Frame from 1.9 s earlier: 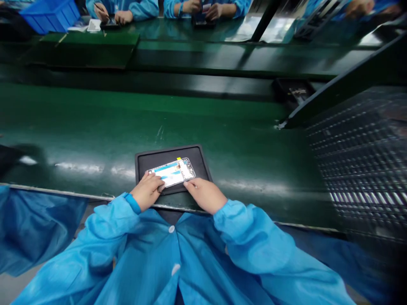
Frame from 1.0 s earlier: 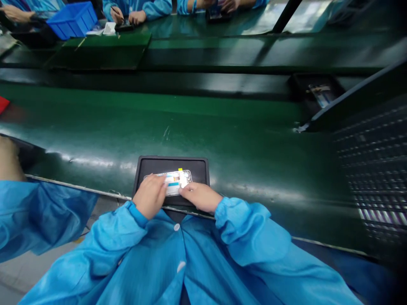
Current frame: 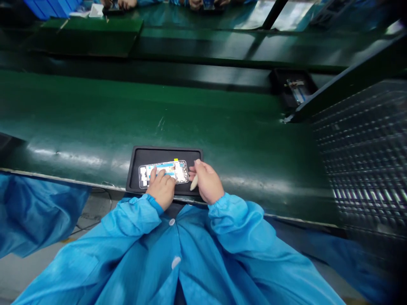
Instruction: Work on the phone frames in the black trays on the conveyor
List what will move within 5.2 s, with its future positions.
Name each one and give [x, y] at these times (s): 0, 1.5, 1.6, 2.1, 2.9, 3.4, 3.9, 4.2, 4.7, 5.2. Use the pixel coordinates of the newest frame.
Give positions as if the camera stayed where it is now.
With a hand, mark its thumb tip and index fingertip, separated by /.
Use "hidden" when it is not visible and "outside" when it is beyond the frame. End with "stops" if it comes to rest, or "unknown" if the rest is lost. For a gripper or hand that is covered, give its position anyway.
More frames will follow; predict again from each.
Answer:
cream pointed hand tool: [195, 181] [182, 180] [183, 179] [187, 172] [186, 168] [181, 165] [180, 164] [179, 164] stops
left hand: [173, 183]/[174, 183] [174, 183]/[174, 183] [172, 184]/[174, 182] [162, 163]/[166, 163] [169, 170]/[169, 169] [172, 170]/[173, 168] [169, 172]/[172, 167] [171, 170]/[172, 169] stops
right hand: [196, 160]/[191, 165] [185, 175]/[179, 178] [176, 175]/[174, 181] [198, 160]/[192, 161] [194, 153]/[186, 158] [188, 155]/[185, 151] [167, 161]/[165, 163] [174, 155]/[172, 161] [182, 155]/[177, 158] [183, 156]/[177, 160]

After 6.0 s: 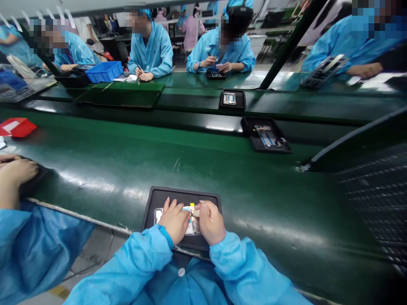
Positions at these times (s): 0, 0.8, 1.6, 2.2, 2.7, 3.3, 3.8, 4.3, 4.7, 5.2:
black tray: [182, 220] [182, 220] [182, 220] [182, 220] [183, 218] [178, 195] [48, 175] stops
black tray: [266, 136] [266, 136] [266, 136] [266, 136] [266, 136] [266, 136] [266, 136] [266, 136] [237, 116] [218, 171]
phone frame with blue strips: [179, 220] [179, 222] [181, 220] [183, 220] [184, 222] [177, 200] [106, 140] stops
phone frame with blue strips: [268, 137] [268, 137] [268, 137] [268, 137] [268, 137] [268, 137] [268, 137] [268, 137] [238, 115] [219, 166]
cream pointed hand tool: [196, 213] hidden [194, 211] [202, 208] [204, 208] [233, 208] [231, 218] hidden hidden hidden
left hand: [188, 216]/[189, 215] [188, 217]/[189, 214] [187, 214]/[189, 212] [187, 212]/[186, 213] [153, 196]/[153, 198] [153, 222]/[149, 215] [154, 189]/[155, 185] [165, 193]/[160, 188] [166, 194]/[163, 188] [166, 192]/[166, 189]
right hand: [203, 206]/[198, 203] [195, 206]/[189, 207] [197, 199]/[193, 204] [212, 196]/[206, 197] [216, 195]/[209, 195] [251, 194]/[240, 193] [246, 203]/[238, 206] [249, 158]/[249, 157] [242, 148]/[248, 149] [194, 206]/[198, 210]

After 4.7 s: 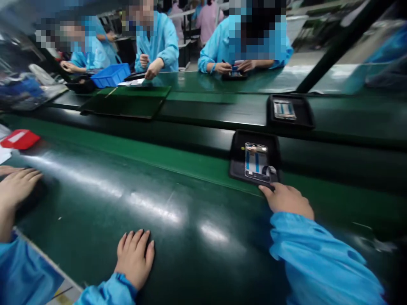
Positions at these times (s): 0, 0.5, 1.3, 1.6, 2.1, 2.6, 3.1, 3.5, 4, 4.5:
black tray: [256, 158] [210, 281] outside outside [165, 298] [164, 284] stops
phone frame with blue strips: [258, 162] outside outside outside outside outside outside outside outside outside
left hand: [150, 243]/[149, 232] [150, 241]/[153, 232] [130, 270]/[136, 251] [121, 289]/[129, 265] outside/[130, 287] outside outside outside outside outside
right hand: [262, 185]/[271, 185] [181, 278]/[187, 285] outside outside outside outside outside outside outside outside/[213, 287]

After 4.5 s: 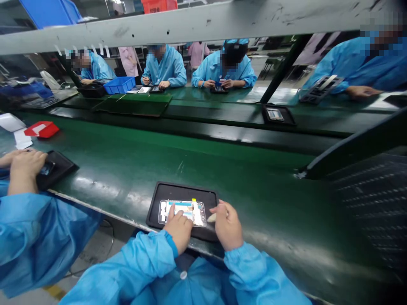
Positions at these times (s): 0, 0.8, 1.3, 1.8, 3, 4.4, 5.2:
cream pointed hand tool: [212, 218] [213, 222] [211, 218] [201, 207] hidden [200, 205] [212, 204]
left hand: [189, 225]/[191, 228] [191, 212]/[189, 213] [190, 212]/[191, 212] [189, 212]/[189, 210] [186, 213]/[188, 210] [184, 197]/[186, 200] [154, 225]/[152, 223]
right hand: [219, 203]/[216, 201] [215, 204]/[215, 204] [217, 198]/[214, 198] [209, 196]/[207, 192] [199, 200]/[196, 195] [209, 192]/[206, 192] [226, 190]/[221, 190]

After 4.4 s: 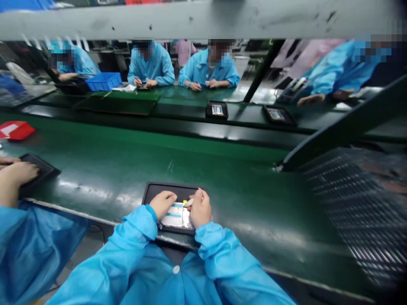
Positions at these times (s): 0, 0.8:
cream pointed hand tool: [189, 202] [201, 200]
left hand: [174, 195]/[176, 198] [145, 226]/[142, 224]
right hand: [197, 190]/[195, 189] [213, 186]/[209, 186]

